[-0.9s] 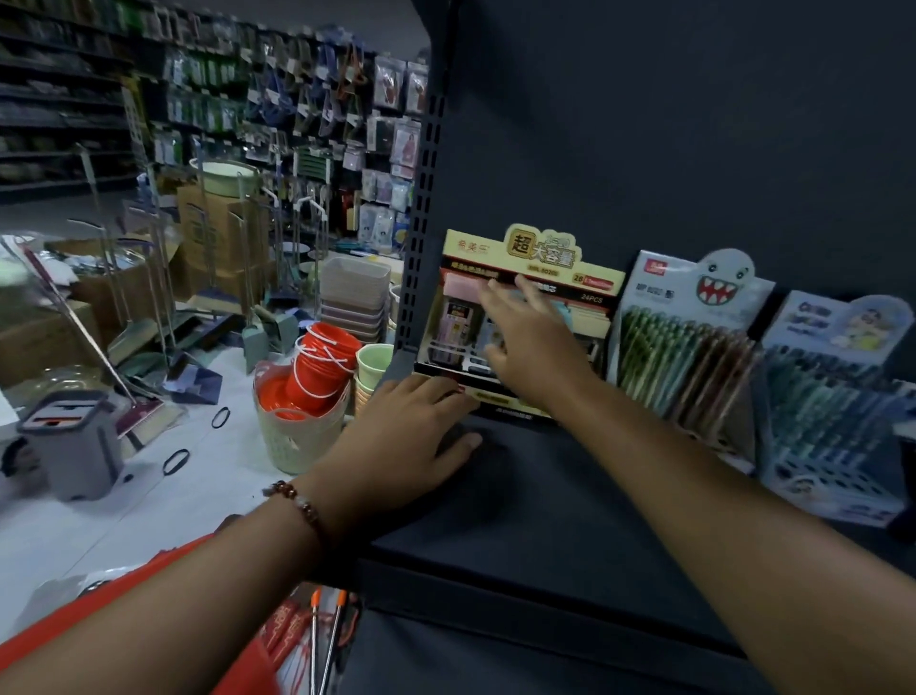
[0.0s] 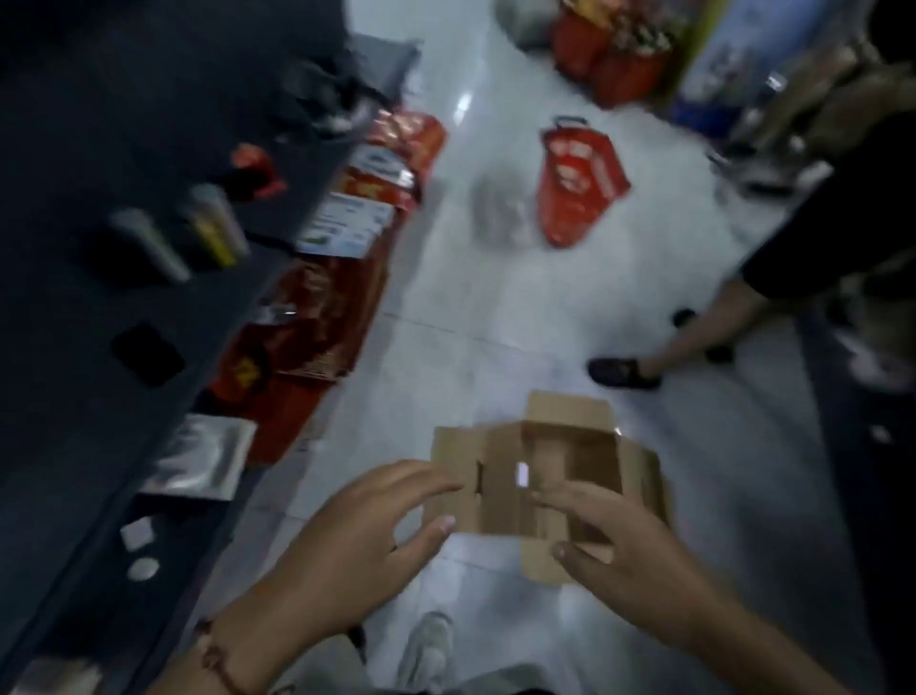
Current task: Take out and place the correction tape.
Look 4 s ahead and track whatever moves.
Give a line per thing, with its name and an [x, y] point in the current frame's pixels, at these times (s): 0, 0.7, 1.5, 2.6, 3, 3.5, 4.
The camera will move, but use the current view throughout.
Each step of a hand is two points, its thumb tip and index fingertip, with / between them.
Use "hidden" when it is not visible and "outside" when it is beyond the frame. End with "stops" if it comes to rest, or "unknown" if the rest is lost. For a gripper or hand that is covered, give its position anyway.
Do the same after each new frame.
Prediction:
pink-capped clear stationery case: hidden hidden hidden [659, 236] [507, 266] hidden hidden
pink-capped clear stationery case: hidden [569, 415] [569, 415] [597, 233] [379, 337] hidden hidden
left hand: [460, 522]/[469, 482] [561, 446]/[566, 444] [525, 464]/[522, 450] [614, 218]/[610, 215] [413, 333]/[376, 257] unknown
right hand: [551, 549]/[521, 496] [581, 457]/[578, 443] [508, 464]/[507, 470] [641, 261]/[637, 248] [466, 278]/[449, 255] unknown

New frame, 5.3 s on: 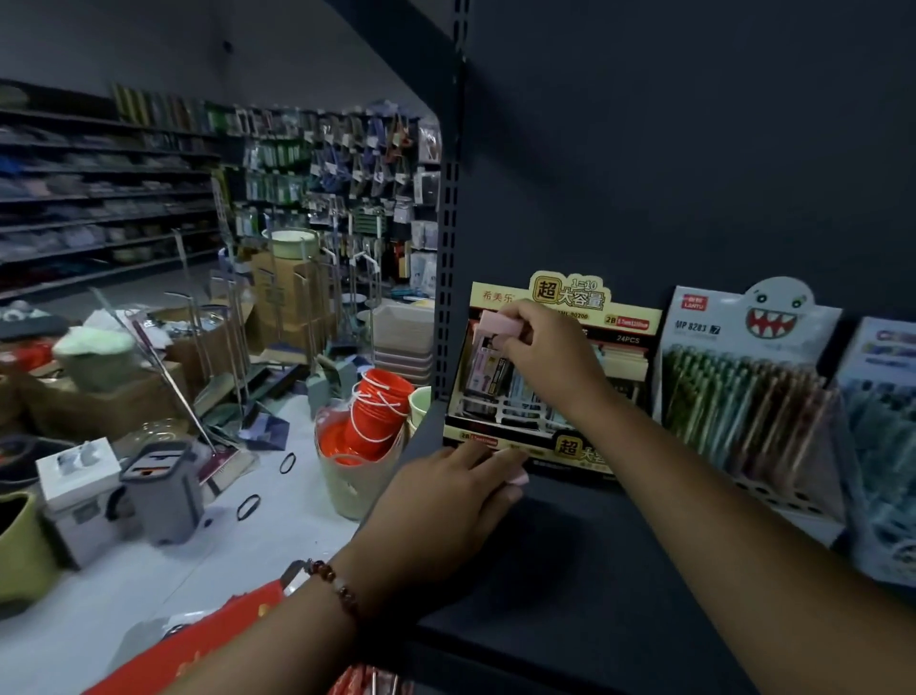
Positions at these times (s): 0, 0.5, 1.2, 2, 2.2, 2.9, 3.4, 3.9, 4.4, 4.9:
pink-capped clear stationery case: [490, 355] [482, 370] [466, 373] hidden hidden hidden hidden hidden hidden hidden
pink-capped clear stationery case: [512, 479] [515, 477] [486, 453] [480, 375] stops
blue cartoon pen display box: [880, 444] [880, 444] [880, 444] [880, 444] [880, 444] [880, 444] [880, 444] outside outside outside
left hand: [521, 481]/[531, 439] [518, 479]/[529, 437] [471, 431]/[480, 432] [488, 479]/[487, 437] [487, 480]/[486, 441] [526, 469]/[537, 413] [553, 461]/[551, 409] [676, 487]/[664, 457] [684, 505]/[659, 433] [720, 511]/[662, 418]
right hand: [498, 337]/[493, 318] [491, 360]/[482, 326] [498, 461]/[477, 408] [490, 359]/[479, 328] [490, 363]/[486, 320] [658, 471]/[662, 440] [693, 496]/[707, 467] [860, 528]/[869, 527] outside outside

